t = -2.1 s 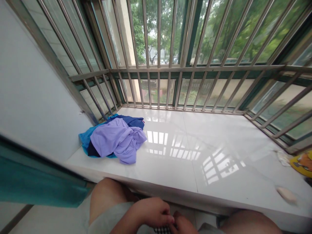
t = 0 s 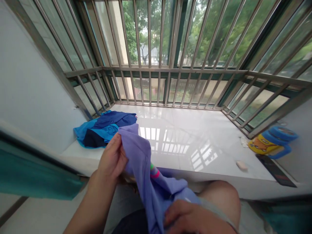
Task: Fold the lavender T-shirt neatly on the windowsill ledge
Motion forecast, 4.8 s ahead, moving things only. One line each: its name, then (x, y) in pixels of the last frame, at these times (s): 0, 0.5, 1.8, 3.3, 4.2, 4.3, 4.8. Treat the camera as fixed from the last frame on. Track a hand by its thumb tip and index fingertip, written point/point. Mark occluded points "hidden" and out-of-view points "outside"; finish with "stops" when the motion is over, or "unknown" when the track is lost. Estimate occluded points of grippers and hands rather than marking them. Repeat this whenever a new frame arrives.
lavender T-shirt: (151, 182) (166, 202) (179, 177) (173, 152) stops
left hand: (123, 133)/(127, 132) (184, 169)/(186, 167) (139, 156)/(143, 157) (163, 155)/(161, 145) (163, 157)/(161, 147) (163, 157)/(161, 147) (168, 164)/(166, 153)
right hand: (181, 230)/(170, 226) (181, 177)/(168, 172) (221, 161)/(222, 171) (204, 142)/(205, 139) (220, 133)/(222, 134) (219, 136)/(221, 137) (179, 149)/(181, 142)

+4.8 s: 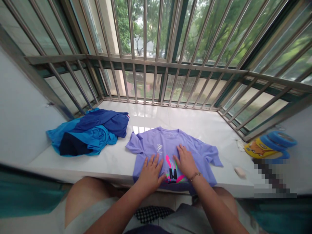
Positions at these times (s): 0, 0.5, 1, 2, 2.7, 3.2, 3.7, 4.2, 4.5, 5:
left hand: (164, 173)/(162, 159) (126, 131)/(127, 127) (132, 132)/(124, 136) (127, 151)/(123, 146) (122, 153)/(124, 146) (119, 144)/(120, 138) (125, 150)/(122, 145) (125, 153)/(121, 147) (122, 158)/(121, 152) (125, 156)/(123, 151)

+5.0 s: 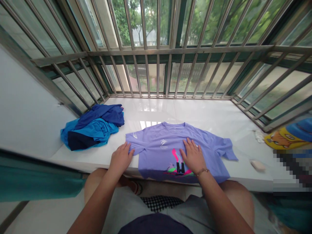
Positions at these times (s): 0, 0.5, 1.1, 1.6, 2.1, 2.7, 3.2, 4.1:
lavender T-shirt: (178, 151) (171, 152) stops
left hand: (132, 149)/(130, 145) (135, 137)/(134, 133) (150, 134)/(148, 128) (165, 128)/(163, 127) (183, 129)/(182, 130) (183, 131)/(185, 127) (183, 132)/(185, 129) (185, 134)/(184, 129)
right hand: (181, 149)/(184, 141) (173, 153)/(177, 144) (192, 140)/(196, 135) (196, 140)/(200, 134) (196, 140)/(201, 135) (204, 142)/(208, 136) unknown

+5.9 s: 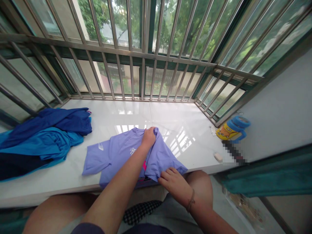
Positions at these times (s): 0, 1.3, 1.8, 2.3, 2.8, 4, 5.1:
left hand: (152, 132)/(156, 128) (153, 131)/(157, 129) (152, 128)/(154, 126) (177, 167)/(176, 160) (175, 158)/(176, 159) (175, 162)/(175, 161) (155, 127)/(155, 129)
right hand: (161, 182)/(160, 183) (181, 157)/(178, 155) (187, 149)/(186, 151) (185, 150)/(184, 152) (186, 152)/(185, 150) (179, 153)/(181, 145) (172, 154)/(176, 145)

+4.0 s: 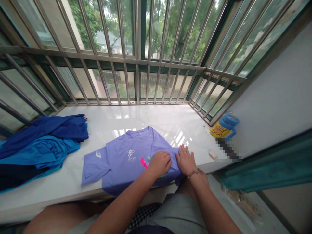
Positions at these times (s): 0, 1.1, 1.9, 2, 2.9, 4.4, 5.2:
left hand: (171, 162)/(172, 161) (151, 129)/(151, 131) (153, 131)/(153, 130) (153, 133)/(154, 129) (151, 133)/(152, 128) (154, 132)/(152, 127) (109, 154)/(105, 152)
right hand: (175, 154)/(177, 146) (168, 155)/(172, 146) (168, 155)/(172, 146) (168, 155)/(172, 146) (154, 165)/(155, 159) (165, 156)/(170, 147) (170, 158)/(177, 150)

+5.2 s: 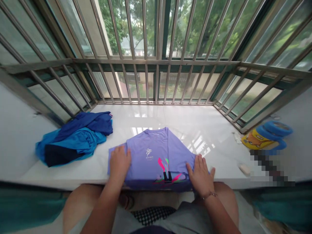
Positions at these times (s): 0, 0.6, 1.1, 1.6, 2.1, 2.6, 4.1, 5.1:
left hand: (128, 149)/(125, 147) (112, 145)/(111, 150) (111, 146)/(109, 151) (133, 177)/(136, 169) (123, 168)/(130, 163) (119, 171)/(126, 168) (143, 134)/(145, 132) (149, 141)/(147, 133)
right hand: (188, 164)/(196, 157) (188, 162)/(197, 156) (166, 161)/(171, 151) (167, 162)/(172, 152) (167, 162)/(172, 152) (164, 162)/(166, 154) (149, 177)/(148, 176) (163, 152)/(166, 142)

